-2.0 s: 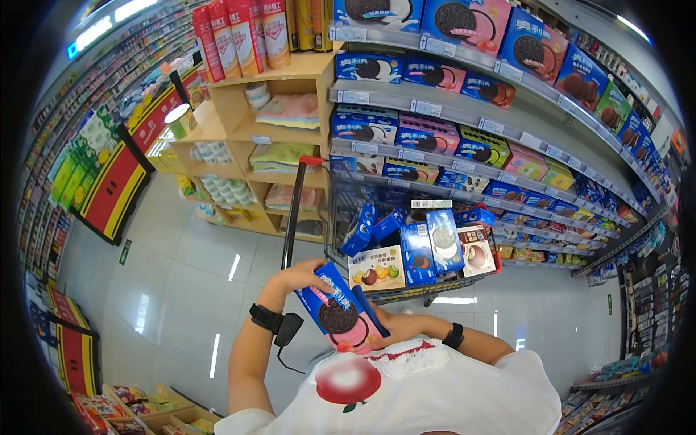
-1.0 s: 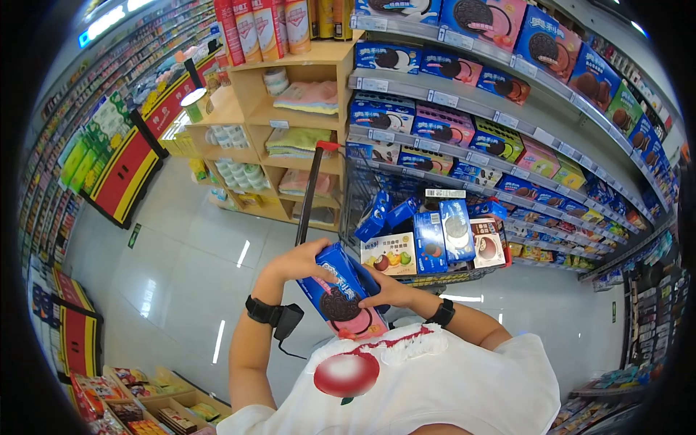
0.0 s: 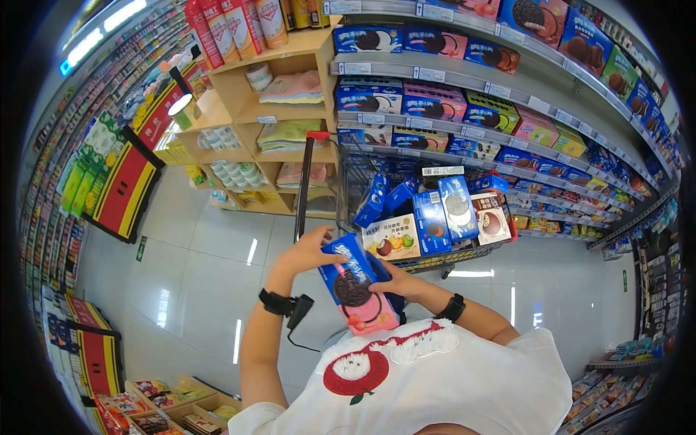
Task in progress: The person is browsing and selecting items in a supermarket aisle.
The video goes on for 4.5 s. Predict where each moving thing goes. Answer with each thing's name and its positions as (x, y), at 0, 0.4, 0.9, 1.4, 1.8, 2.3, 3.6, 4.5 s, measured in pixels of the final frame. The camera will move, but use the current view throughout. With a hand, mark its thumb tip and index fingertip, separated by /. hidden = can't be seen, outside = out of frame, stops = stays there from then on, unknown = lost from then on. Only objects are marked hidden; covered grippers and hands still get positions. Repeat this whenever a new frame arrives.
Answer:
blue and pink Oreo box: (357, 285) (380, 267) (389, 232) (354, 216) (396, 256) (405, 248) (447, 292) (500, 331)
blue cleaning cloth: (383, 274) (408, 277) (423, 206) (401, 235) (434, 224) (433, 268) (472, 239) (537, 316)
left hand: (344, 261)/(333, 229) (379, 279)/(356, 237) (399, 240)/(401, 223) (358, 210)/(372, 198) (397, 265)/(390, 234) (407, 250)/(401, 220) (448, 315)/(440, 262) (496, 352)/(498, 339)
right hand: (370, 290)/(365, 262) (393, 267)/(392, 251) (419, 249)/(417, 209) (415, 274)/(396, 249) (442, 228)/(428, 214) (439, 256)/(427, 246) (482, 239)/(471, 229) (540, 316)/(529, 303)

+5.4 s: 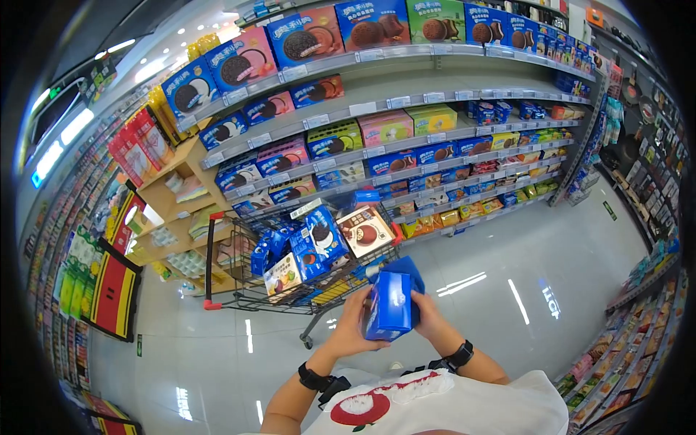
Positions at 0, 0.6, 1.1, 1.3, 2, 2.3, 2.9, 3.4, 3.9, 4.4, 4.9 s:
blue and pink Oreo box: (389, 307) (399, 311) (377, 311) (377, 313) (391, 326) (394, 335) (384, 328) (389, 321) (344, 315) (312, 296) (287, 274)
blue cleaning cloth: (407, 276) (417, 286) (425, 293) (433, 286) (432, 306) (429, 303) (414, 321) (421, 333) (398, 323) (348, 311) (298, 295)
left hand: (388, 346)/(374, 288) (399, 346)/(385, 282) (396, 336)/(393, 299) (386, 319)/(385, 296) (398, 324)/(400, 298) (402, 334)/(394, 300) (404, 357)/(390, 312) (406, 352)/(393, 318) (364, 344)/(351, 317) (294, 297)/(305, 288) (277, 275)/(276, 265)
right hand: (409, 291)/(396, 285) (407, 293)/(383, 295) (428, 280)/(420, 281) (441, 277)/(432, 275) (426, 310)/(427, 294) (430, 312)/(423, 294) (412, 311)/(401, 310) (415, 315)/(409, 322) (386, 315)/(389, 312) (335, 298)/(333, 292) (284, 277)/(292, 271)

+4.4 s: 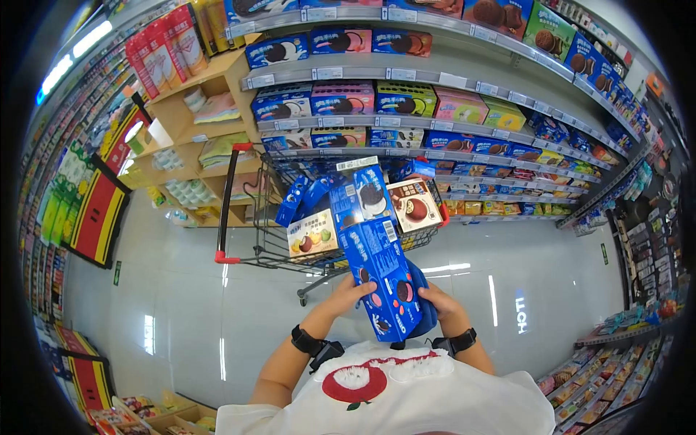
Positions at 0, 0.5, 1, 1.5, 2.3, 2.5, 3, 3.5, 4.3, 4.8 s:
blue and pink Oreo box: (382, 279) (343, 244) (326, 225) (320, 226) (309, 215) (315, 216) (326, 217) (310, 224) stops
blue cleaning cloth: (422, 303) (355, 271) (322, 256) (319, 255) (320, 229) (330, 223) (360, 199) (445, 54) (430, 58) (439, 58)
left hand: (375, 284)/(380, 271) (325, 240)/(321, 225) (301, 239)/(304, 232) (298, 238)/(293, 227) (283, 239)/(284, 203) (288, 242)/(292, 204) (315, 231)/(317, 208) (373, 86)/(375, 76) (368, 54)/(357, 42) (373, 56)/(365, 40)
right hand: (417, 289)/(401, 276) (342, 247)/(347, 239) (317, 230)/(323, 223) (309, 237)/(318, 233) (321, 207)/(325, 211) (327, 202)/(331, 204) (356, 198)/(370, 190) (443, 55)/(450, 44) (434, 47)/(436, 35) (437, 49)/(441, 35)

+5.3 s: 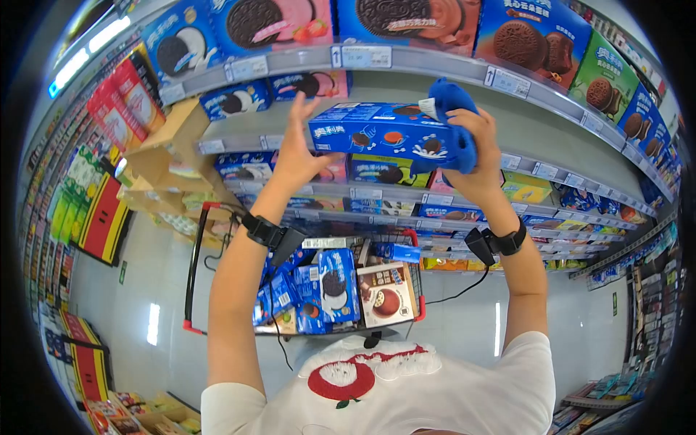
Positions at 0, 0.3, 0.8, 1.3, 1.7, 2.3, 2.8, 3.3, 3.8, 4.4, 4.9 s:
blue cleaning cloth: (454, 122) (407, 268) (293, 427) outside outside outside outside outside outside (368, 434) (365, 433)
blue and brown Oreo box: (383, 133) (318, 191) (271, 384) (305, 434) outside outside outside outside outside outside outside
left hand: (339, 156)/(304, 97) (235, 228)/(259, 182) (221, 359)/(253, 355) (289, 411)/(312, 414) (319, 428)/(335, 425) (323, 427)/(337, 419) (328, 422)/(343, 416) (328, 422)/(346, 418) (336, 425)/(353, 422) (312, 415)/(335, 412) (331, 420)/(350, 416)
right hand: (446, 154)/(454, 121) (402, 247)/(421, 204) (300, 422)/(290, 420) outside outside outside outside outside/(340, 428) (366, 431)/(355, 430) (360, 434)/(330, 428) outside/(351, 429)

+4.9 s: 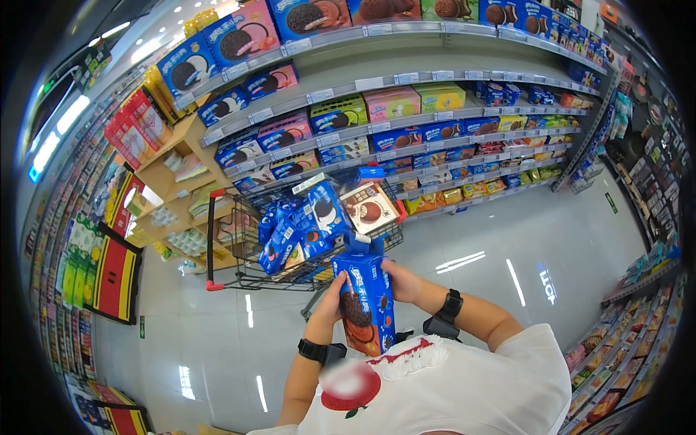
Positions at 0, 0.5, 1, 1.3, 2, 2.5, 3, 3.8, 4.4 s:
blue cleaning cloth: (364, 246) (385, 261) (369, 277) (387, 305) (365, 273) (384, 307) (368, 279) (401, 303) (390, 291)
blue and brown Oreo box: (364, 304) (367, 304) (361, 304) (361, 303) (354, 298) (353, 304) (358, 307) (372, 298) (394, 290)
left hand: (339, 270)/(358, 271) (339, 272)/(362, 273) (332, 275)/(346, 265) (351, 290)/(350, 272) (344, 297)/(353, 278) (337, 291)/(353, 279) (344, 291)/(358, 282) (356, 271)/(367, 269) (365, 263)/(391, 260)
right hand: (381, 262)/(356, 261) (368, 292)/(377, 255) (362, 297)/(359, 262) (363, 297)/(359, 276) (372, 273)/(360, 255) (390, 303)/(376, 299) (380, 283)/(366, 270) (405, 296)/(391, 288) (408, 293)/(393, 284)

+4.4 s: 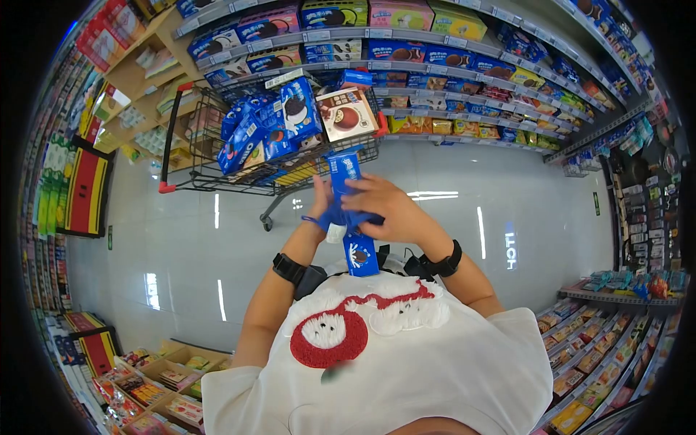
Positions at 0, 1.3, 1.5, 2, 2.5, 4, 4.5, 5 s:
blue cleaning cloth: (345, 215) (449, 180) (419, 173) (416, 200) (389, 192) (302, 283) (290, 295) (291, 246)
blue and brown Oreo box: (352, 213) (411, 233) (411, 239) (390, 238) (360, 227) (261, 237) (251, 253) (252, 272)
left hand: (323, 174)/(355, 176) (410, 237)/(384, 178) (412, 236)/(389, 182) (386, 222)/(385, 202) (354, 206)/(355, 193) (257, 282)/(211, 214) (253, 298)/(195, 242) (231, 252)/(226, 234)
right hand: (366, 222)/(349, 207) (447, 173)/(443, 145) (420, 174)/(406, 159) (403, 205)/(396, 182) (396, 168)/(374, 163) (288, 235)/(277, 243) (268, 249)/(258, 258) (290, 236)/(284, 231)

